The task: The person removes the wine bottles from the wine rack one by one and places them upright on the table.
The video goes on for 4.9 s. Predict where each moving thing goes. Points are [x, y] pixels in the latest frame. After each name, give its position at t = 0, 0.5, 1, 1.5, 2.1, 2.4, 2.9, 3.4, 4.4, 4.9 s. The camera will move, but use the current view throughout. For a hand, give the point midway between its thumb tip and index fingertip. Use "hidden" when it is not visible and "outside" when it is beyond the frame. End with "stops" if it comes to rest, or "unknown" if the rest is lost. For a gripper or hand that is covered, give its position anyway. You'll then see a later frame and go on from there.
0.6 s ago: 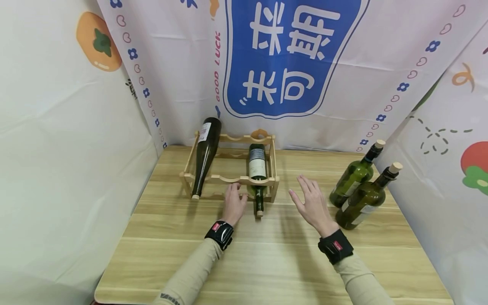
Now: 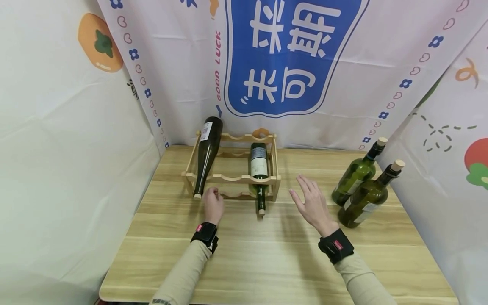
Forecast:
tall brown tapered wine bottle: [207, 150] [207, 150] [207, 150] [207, 150] [208, 150] [208, 152] [211, 149] [218, 150] [235, 151] [242, 151]
left hand: [213, 192] [198, 192] [198, 182] [199, 178] [200, 179] [200, 180] [204, 181] [210, 184] [229, 187] [237, 187]
right hand: [287, 184] [288, 184] [286, 187] [282, 189] [260, 176] [241, 165] [218, 159] [211, 157] [228, 158] [236, 158]

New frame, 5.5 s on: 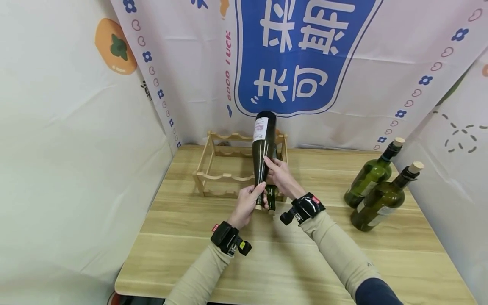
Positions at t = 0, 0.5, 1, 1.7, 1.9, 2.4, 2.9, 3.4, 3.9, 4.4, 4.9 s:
tall brown tapered wine bottle: [263, 150] [276, 150] [287, 152] [297, 154] [299, 155] [306, 156] [315, 161] [320, 156] [330, 150] [341, 159] [348, 163]
left hand: [259, 187] [270, 188] [281, 189] [291, 190] [291, 190] [297, 190] [298, 180] [306, 162] [314, 161] [324, 169] [331, 174]
right hand: [257, 158] [269, 158] [280, 160] [291, 160] [301, 157] [289, 172] [302, 169] [310, 154] [324, 139] [340, 136] [349, 140]

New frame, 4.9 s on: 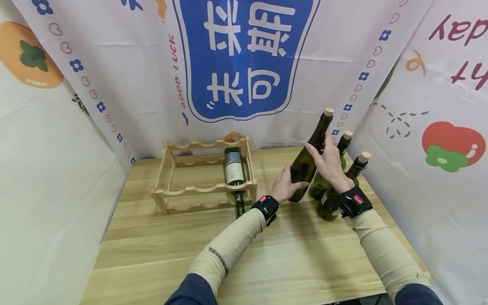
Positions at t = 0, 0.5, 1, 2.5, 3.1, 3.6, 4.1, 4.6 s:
tall brown tapered wine bottle: [307, 161] [309, 164] [310, 166] [310, 171] stops
left hand: [294, 172] [296, 174] [298, 177] [297, 179] [271, 203] [232, 205] [234, 204] [236, 203]
right hand: [305, 139] [308, 141] [308, 145] [312, 150] [270, 170] [236, 177] stops

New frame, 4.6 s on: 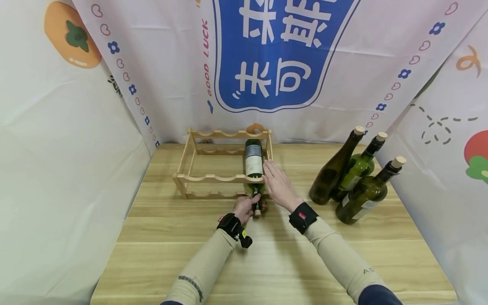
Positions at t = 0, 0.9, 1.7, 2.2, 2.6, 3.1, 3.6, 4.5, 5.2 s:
green wine bottle with grey and white label: [254, 168] [252, 173] [251, 186] [250, 194] [249, 198] [250, 202] [244, 209] [235, 215] [232, 213]
left hand: [254, 195] [251, 203] [245, 217] [240, 226] [237, 232] [238, 238] [226, 245] [208, 248] [204, 242]
right hand: [258, 170] [257, 172] [256, 172] [256, 172] [262, 171] [250, 193] [243, 199] [236, 204] [218, 224]

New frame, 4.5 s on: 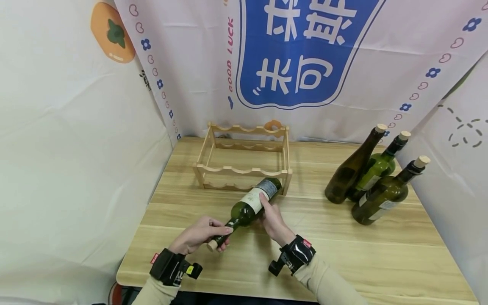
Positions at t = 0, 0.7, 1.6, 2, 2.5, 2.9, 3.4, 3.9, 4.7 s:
green wine bottle with grey and white label: [251, 206] [249, 202] [252, 206] [256, 207] [264, 206] [274, 201] [287, 194] [294, 188] [301, 181]
left hand: [225, 234] [221, 227] [223, 231] [227, 239] [233, 242] [244, 240] [258, 232] [269, 224] [280, 214]
right hand: [252, 196] [235, 212] [268, 196] [264, 196] [274, 191] [284, 186] [295, 179] [303, 173] [308, 168]

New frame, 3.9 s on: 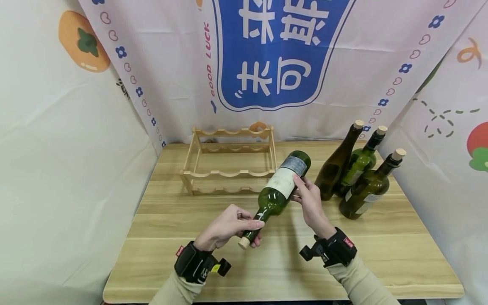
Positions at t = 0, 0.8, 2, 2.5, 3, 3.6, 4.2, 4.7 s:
green wine bottle with grey and white label: [280, 189] [286, 182] [296, 173] [301, 171] [305, 172] [305, 177] [316, 178] [329, 179]
left hand: [256, 227] [267, 216] [279, 188] [288, 182] [298, 180] [297, 186] [307, 189] [318, 190]
right hand: [288, 173] [293, 168] [274, 181] [288, 168] [301, 153] [303, 152] [316, 154] [331, 155]

